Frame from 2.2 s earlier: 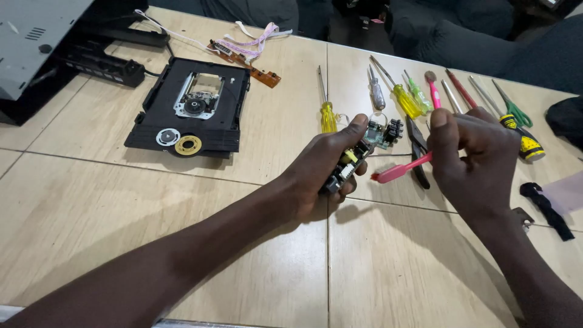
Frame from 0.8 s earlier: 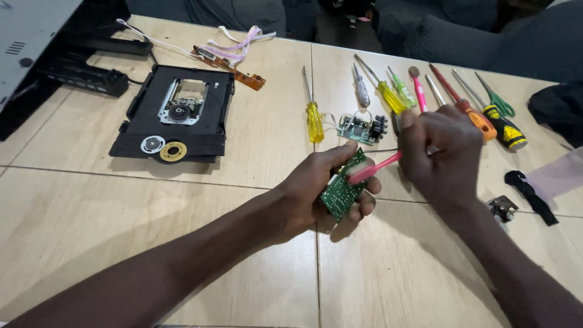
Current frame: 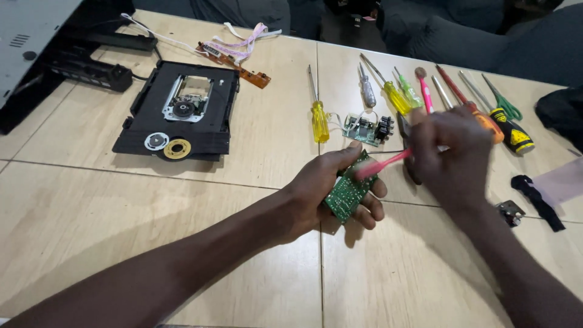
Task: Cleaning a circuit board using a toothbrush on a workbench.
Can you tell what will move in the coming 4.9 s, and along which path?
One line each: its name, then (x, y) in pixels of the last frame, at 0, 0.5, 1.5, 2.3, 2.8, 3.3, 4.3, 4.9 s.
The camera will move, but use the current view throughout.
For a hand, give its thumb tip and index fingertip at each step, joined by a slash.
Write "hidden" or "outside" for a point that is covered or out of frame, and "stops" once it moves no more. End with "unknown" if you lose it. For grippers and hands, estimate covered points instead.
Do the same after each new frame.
pink toothbrush: (396, 158) (396, 159) (399, 160) (414, 159) (382, 191) (376, 178) (409, 154) (387, 166)
left hand: (360, 139)/(380, 192) (361, 138)/(385, 193) (358, 132)/(384, 181) (364, 139)/(383, 178) (367, 141)/(394, 201) (365, 141)/(392, 201) (374, 144)/(383, 178) (376, 145)/(388, 189)
right hand: (415, 114)/(428, 159) (417, 112)/(421, 166) (413, 114)/(425, 163) (426, 113)/(442, 162) (385, 144)/(406, 183) (386, 132)/(396, 168) (429, 112)/(443, 161) (401, 122)/(410, 165)

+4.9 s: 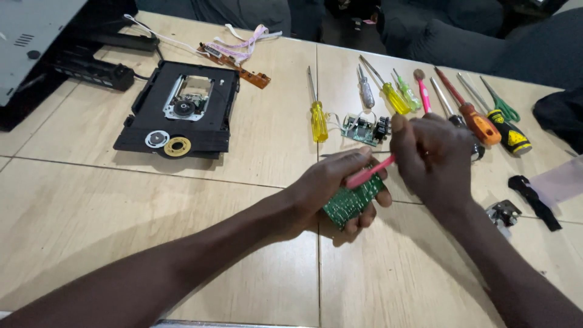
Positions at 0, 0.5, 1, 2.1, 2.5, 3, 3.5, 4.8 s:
green power supply circuit board: (353, 197) (353, 190) (344, 187) (343, 187) (341, 184) (342, 183) (350, 179) (344, 178)
pink toothbrush: (383, 165) (416, 141) (412, 156) (404, 163) (404, 164) (403, 165) (384, 170) (388, 164)
left hand: (371, 144)/(383, 187) (367, 141)/(379, 172) (377, 144)/(375, 162) (381, 146)/(374, 165) (374, 139)/(376, 165) (374, 137)/(375, 166) (363, 130)/(372, 170) (353, 122)/(366, 163)
right hand: (396, 121)/(405, 164) (440, 93)/(442, 149) (428, 105)/(440, 159) (418, 113)/(431, 163) (419, 112)/(433, 164) (417, 113)/(434, 164) (394, 122)/(401, 173) (406, 120)/(401, 162)

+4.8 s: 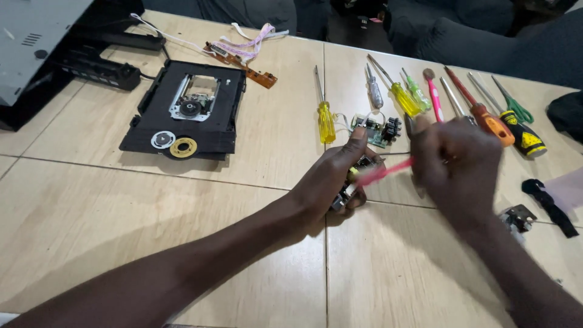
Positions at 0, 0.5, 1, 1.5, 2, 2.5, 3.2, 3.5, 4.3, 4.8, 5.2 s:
green power supply circuit board: (353, 181) (355, 180) (356, 179) (355, 180) (353, 178) (353, 178) (368, 185) (367, 185) (365, 190) stops
pink toothbrush: (399, 167) (393, 174) (384, 182) (384, 181) (388, 176) (393, 173) (444, 144) (433, 152) (413, 174) (412, 174) (405, 180)
left hand: (364, 124)/(376, 166) (365, 125)/(379, 173) (361, 126)/(380, 173) (359, 125)/(378, 175) (356, 120)/(378, 170) (359, 122)/(376, 173) (393, 163)/(390, 163) (388, 161)/(383, 158) (391, 159)/(386, 160) (392, 159)/(385, 162) (395, 162)/(385, 166)
right hand: (418, 122)/(413, 165) (411, 128)/(414, 175) (399, 135)/(404, 179) (401, 135)/(404, 177) (404, 130)/(415, 178) (409, 128)/(414, 174) (466, 96)/(457, 149) (452, 103)/(467, 159) (423, 125)/(432, 171) (421, 126)/(436, 174) (413, 132)/(427, 178)

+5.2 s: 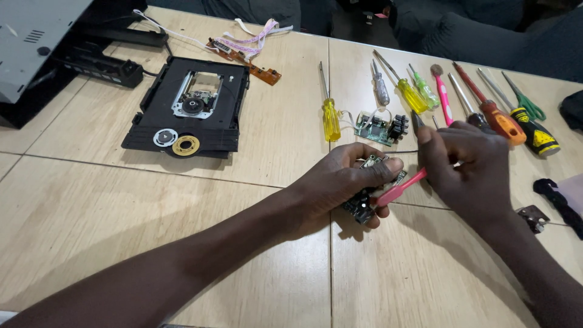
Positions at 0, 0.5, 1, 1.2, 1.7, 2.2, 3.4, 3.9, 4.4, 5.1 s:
green power supply circuit board: (371, 191) (371, 193) (374, 192) (371, 189) (368, 185) (372, 181) (377, 170) (378, 171) (378, 173) (372, 175)
pink toothbrush: (413, 179) (412, 180) (454, 151) (402, 188) (424, 165) (420, 164) (434, 154) (416, 160) (397, 180) (444, 154)
left hand: (403, 161)/(392, 165) (400, 152)/(392, 169) (396, 148)/(386, 170) (394, 140)/(387, 182) (388, 134)/(382, 173) (385, 137)/(382, 160) (383, 151)/(376, 132) (385, 153)/(384, 141) (388, 138)/(402, 156) (379, 134)/(389, 143)
right hand: (421, 130)/(435, 178) (420, 129)/(431, 180) (483, 93)/(479, 149) (417, 136)/(423, 183) (449, 115)/(444, 164) (441, 117)/(453, 172) (458, 110)/(468, 154) (434, 115)/(445, 166) (407, 134)/(416, 173) (471, 100)/(489, 159)

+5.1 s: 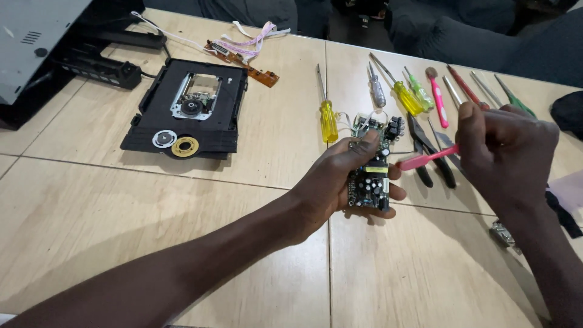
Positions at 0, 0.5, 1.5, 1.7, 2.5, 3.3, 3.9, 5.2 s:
pink toothbrush: (440, 154) (454, 145) (423, 159) (422, 161) (420, 166) (426, 171) (427, 170) (430, 167)
left hand: (377, 134)/(387, 143) (373, 128)/(390, 152) (394, 177)/(383, 140) (396, 182)/(391, 143) (399, 185)/(391, 151) (398, 185)/(394, 151) (401, 186)/(397, 151) (401, 189)/(398, 156)
right hand: (465, 102)/(484, 159) (487, 90)/(486, 153) (445, 111)/(456, 168) (442, 115)/(448, 172) (438, 119)/(446, 172) (449, 117)/(457, 177) (450, 115)/(461, 173) (452, 114)/(463, 171)

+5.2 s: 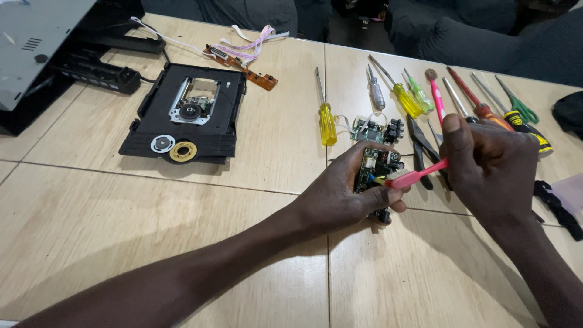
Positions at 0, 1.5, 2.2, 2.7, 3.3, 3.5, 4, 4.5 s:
left hand: (400, 192)/(397, 159) (404, 195)/(404, 156) (404, 196)/(404, 157) (404, 195)/(405, 157) (404, 196)/(405, 157) (402, 194)/(404, 158) (403, 195)/(407, 154) (405, 196)/(408, 156)

